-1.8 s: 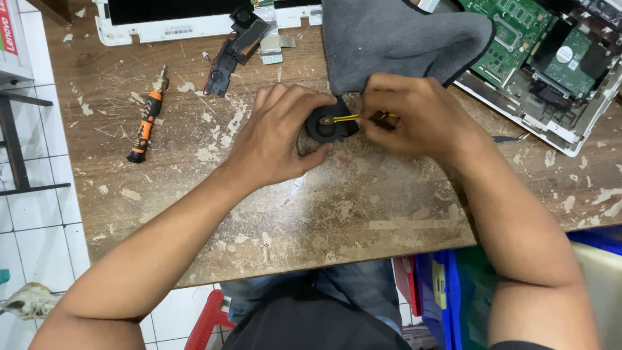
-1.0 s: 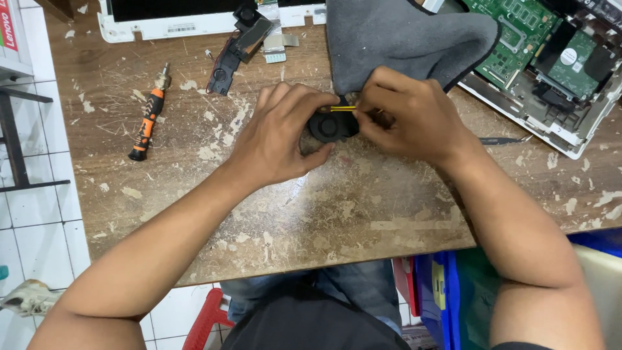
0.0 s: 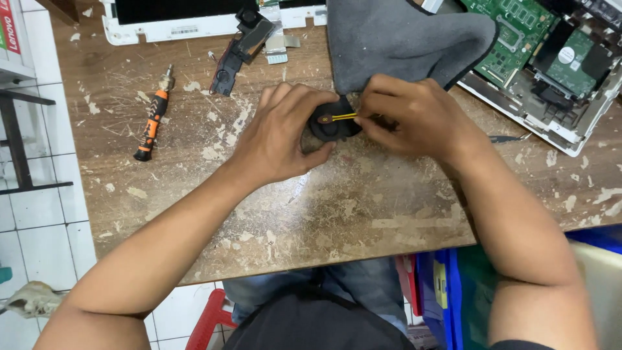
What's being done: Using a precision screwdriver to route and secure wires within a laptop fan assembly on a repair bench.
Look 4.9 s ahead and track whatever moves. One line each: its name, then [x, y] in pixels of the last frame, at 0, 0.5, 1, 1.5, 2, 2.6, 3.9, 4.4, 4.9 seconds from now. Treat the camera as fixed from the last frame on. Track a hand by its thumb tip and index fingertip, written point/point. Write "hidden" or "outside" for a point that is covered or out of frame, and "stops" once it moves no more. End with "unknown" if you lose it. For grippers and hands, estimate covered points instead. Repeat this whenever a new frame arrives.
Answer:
right hand: [359, 117]/[370, 119] [363, 114]/[373, 114] [364, 112]/[368, 109] [355, 113]/[362, 113] [356, 122]/[363, 120] [363, 113]/[371, 112] [362, 112]/[365, 106] [362, 114]/[371, 113] [356, 110]/[364, 111]

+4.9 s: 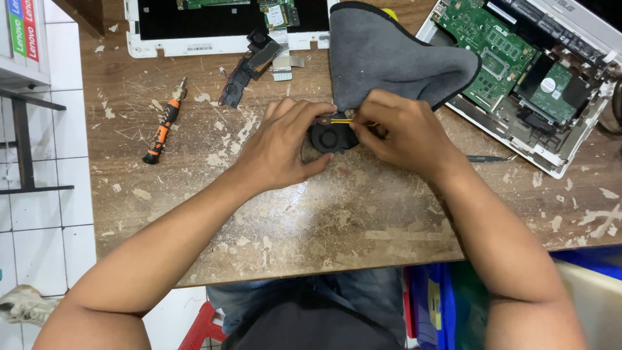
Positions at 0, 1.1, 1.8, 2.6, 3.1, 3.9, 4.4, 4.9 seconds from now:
small yellow and black brush-like tool: [352, 122] [365, 142] [353, 130] [369, 140] [368, 144] [352, 122] [360, 123] [371, 140]
right hand: [353, 126]/[361, 127] [369, 146]/[365, 146] [356, 138]/[359, 137] [378, 143]/[372, 144] [378, 147]/[372, 149] [356, 127]/[363, 131] [363, 128]/[368, 130] [381, 145]/[385, 148]

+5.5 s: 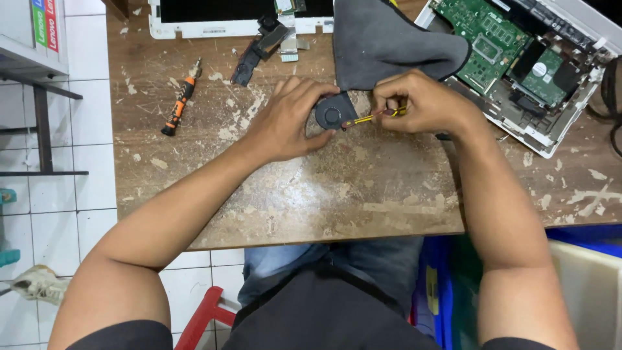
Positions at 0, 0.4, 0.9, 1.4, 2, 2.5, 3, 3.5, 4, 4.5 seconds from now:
small yellow and black brush-like tool: [373, 118] [370, 118] [365, 100] [357, 103] [350, 101] [352, 100] [351, 100] [357, 98] [357, 98] [356, 106]
right hand: [383, 122]/[383, 117] [378, 123]/[377, 120] [364, 108]/[372, 101] [360, 109]/[367, 107] [355, 108]/[361, 109] [357, 107]/[361, 106] [355, 106]/[359, 109] [358, 102]/[362, 103] [359, 105]/[369, 103] [357, 112]/[368, 108]

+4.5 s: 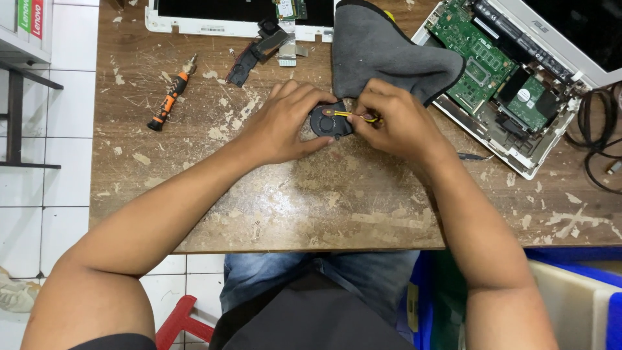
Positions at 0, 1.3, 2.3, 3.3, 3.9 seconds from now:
small yellow and black brush-like tool: [352, 115] [351, 110] [338, 119] [352, 129] [349, 122]
right hand: [353, 121]/[363, 118] [349, 114]/[359, 111] [339, 125]/[346, 123] [356, 138]/[362, 132] [352, 127]/[358, 128]

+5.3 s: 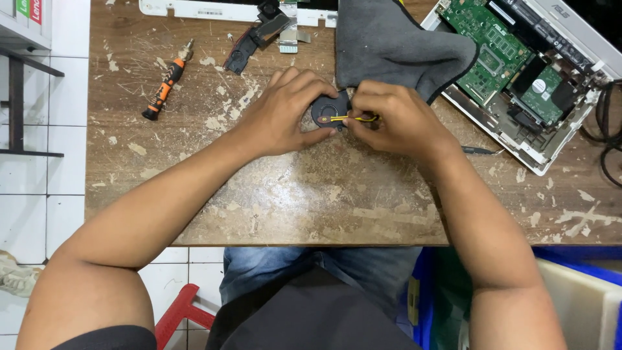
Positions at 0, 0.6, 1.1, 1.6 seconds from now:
small yellow and black brush-like tool: [349, 118] [367, 105] stops
left hand: [329, 132]/[334, 96] [327, 131]/[326, 110] [327, 130]/[330, 105] [331, 137]/[319, 117]
right hand: [352, 121]/[362, 124] [363, 114]/[380, 108] [360, 108]/[377, 104] [364, 110]/[374, 108]

